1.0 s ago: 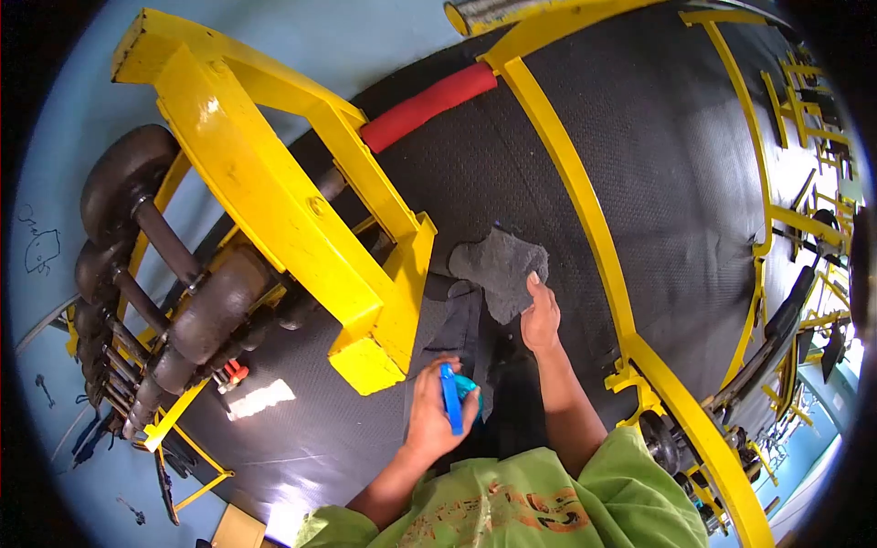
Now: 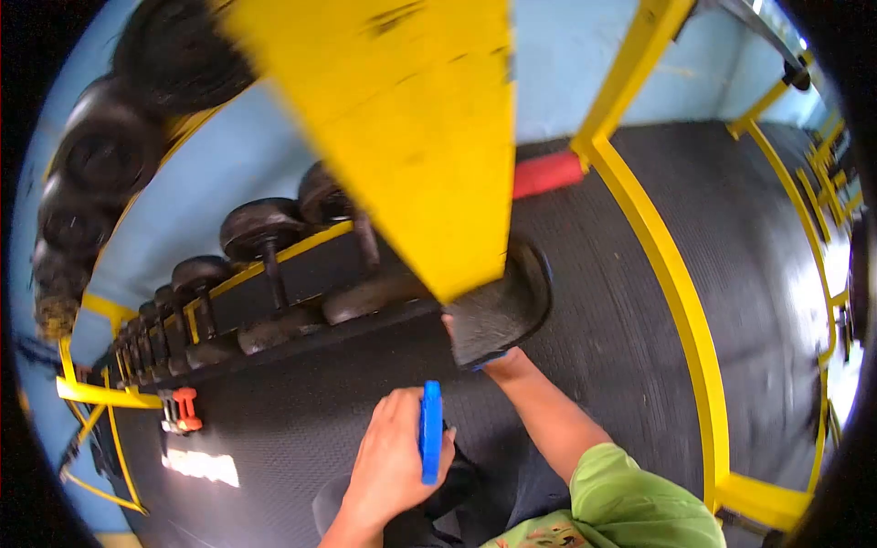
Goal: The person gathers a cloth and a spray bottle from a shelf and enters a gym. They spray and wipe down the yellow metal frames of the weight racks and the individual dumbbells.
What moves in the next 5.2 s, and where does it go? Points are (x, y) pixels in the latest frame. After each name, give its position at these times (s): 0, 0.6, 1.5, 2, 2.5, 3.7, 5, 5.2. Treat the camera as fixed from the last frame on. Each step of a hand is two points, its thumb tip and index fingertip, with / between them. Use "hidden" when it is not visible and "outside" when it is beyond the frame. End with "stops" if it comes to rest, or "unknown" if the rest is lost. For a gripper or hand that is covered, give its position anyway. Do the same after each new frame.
teal spray bottle with blue trigger: (432, 436) (446, 466) (501, 417) (499, 398) (402, 453) (443, 491) hidden hidden
grey and blue cloth: (499, 312) (429, 282) (500, 292) (494, 317) (450, 390) (471, 323) hidden hidden
left hand: (453, 440)/(434, 402) (468, 458)/(441, 422) (509, 416)/(497, 386) (508, 394)/(493, 366) (409, 430)/(366, 402) (499, 456)/(469, 432) unknown
right hand: (437, 329)/(452, 284) (421, 323)/(416, 285) (494, 329)/(493, 292) (490, 340)/(496, 321) (480, 446)/(458, 423) (483, 353)/(476, 342) unknown

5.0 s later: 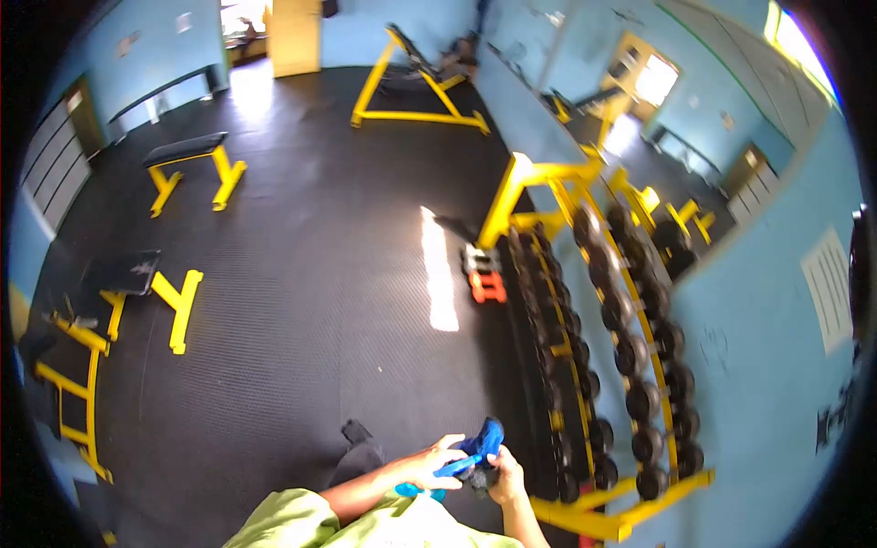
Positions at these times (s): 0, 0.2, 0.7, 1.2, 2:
teal spray bottle with blue trigger: (436, 479) (357, 400) (277, 267) (286, 106) (292, 69)
grey and blue cloth: (485, 449) (399, 365) (314, 235) (311, 105) (301, 78)
left hand: (457, 481)/(470, 457) (383, 403)/(393, 379) (296, 257)/(292, 253) (295, 104)/(294, 100) (299, 64)/(294, 67)
right hand: (491, 455)/(486, 449) (416, 364)/(407, 366) (340, 232)/(342, 224) (310, 102)/(306, 102) (299, 80)/(295, 81)

